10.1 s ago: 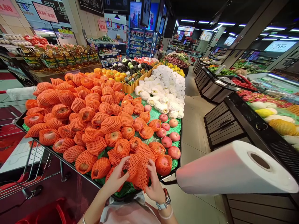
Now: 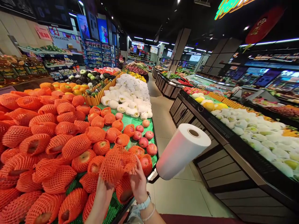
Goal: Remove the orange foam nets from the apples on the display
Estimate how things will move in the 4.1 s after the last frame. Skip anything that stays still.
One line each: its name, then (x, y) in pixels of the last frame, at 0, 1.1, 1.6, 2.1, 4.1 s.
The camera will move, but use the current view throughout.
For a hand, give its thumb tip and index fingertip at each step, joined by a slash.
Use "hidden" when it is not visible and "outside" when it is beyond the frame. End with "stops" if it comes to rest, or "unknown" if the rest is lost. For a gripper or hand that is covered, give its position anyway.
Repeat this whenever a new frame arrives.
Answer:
orange foam net: (117, 165) (130, 157) (116, 166) (109, 165) (105, 175)
red apple: (117, 165) (132, 156) (114, 166) (109, 165) (105, 175)
left hand: (105, 171)/(107, 167) (111, 163)/(111, 160) unknown
right hand: (137, 165)/(134, 157) (125, 170)/(133, 155) (118, 180)/(124, 150) (121, 169)/(120, 154) (99, 197)/(112, 164)

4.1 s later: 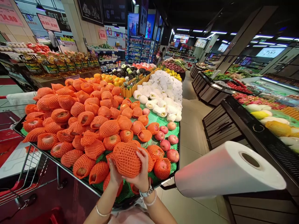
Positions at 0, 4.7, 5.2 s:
right hand: (120, 176)/(135, 153) outside outside

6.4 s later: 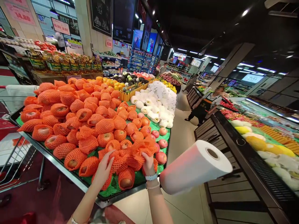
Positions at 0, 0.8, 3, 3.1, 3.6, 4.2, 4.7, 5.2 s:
bunch of orange foam nets: (133, 156) (123, 146) (129, 137) stops
orange foam net: hidden hidden (123, 156) (126, 154) (129, 152) (126, 155) (125, 161) (118, 161)
left hand: (114, 157)/(116, 151) (117, 146)/(114, 148) (116, 152)/(124, 153) (120, 154)/(125, 154) (127, 157)/(122, 162) (119, 162)/(117, 165) (118, 169)/(119, 176) unknown
right hand: (144, 151)/(143, 144) (127, 136)/(138, 129) (138, 159)/(135, 159) (131, 161)/(131, 159) (139, 155)/(138, 155) (132, 162)/(134, 153) (130, 159)/(134, 147) (131, 155)/(132, 152)

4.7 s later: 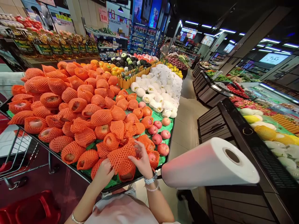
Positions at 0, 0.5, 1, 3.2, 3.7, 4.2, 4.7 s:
orange foam net: (122, 157) (115, 158) (116, 160) (63, 195) (85, 178) (86, 170) (88, 164)
red apple: (142, 105) (142, 105) (142, 105) (142, 104) (156, 88) (102, 156) (102, 156)
right hand: (128, 156)/(132, 142) (129, 151)/(130, 148) (124, 167)/(122, 147) (137, 101)/(142, 98) (153, 93)/(162, 83) (101, 171)/(106, 144) (92, 176)/(100, 151)

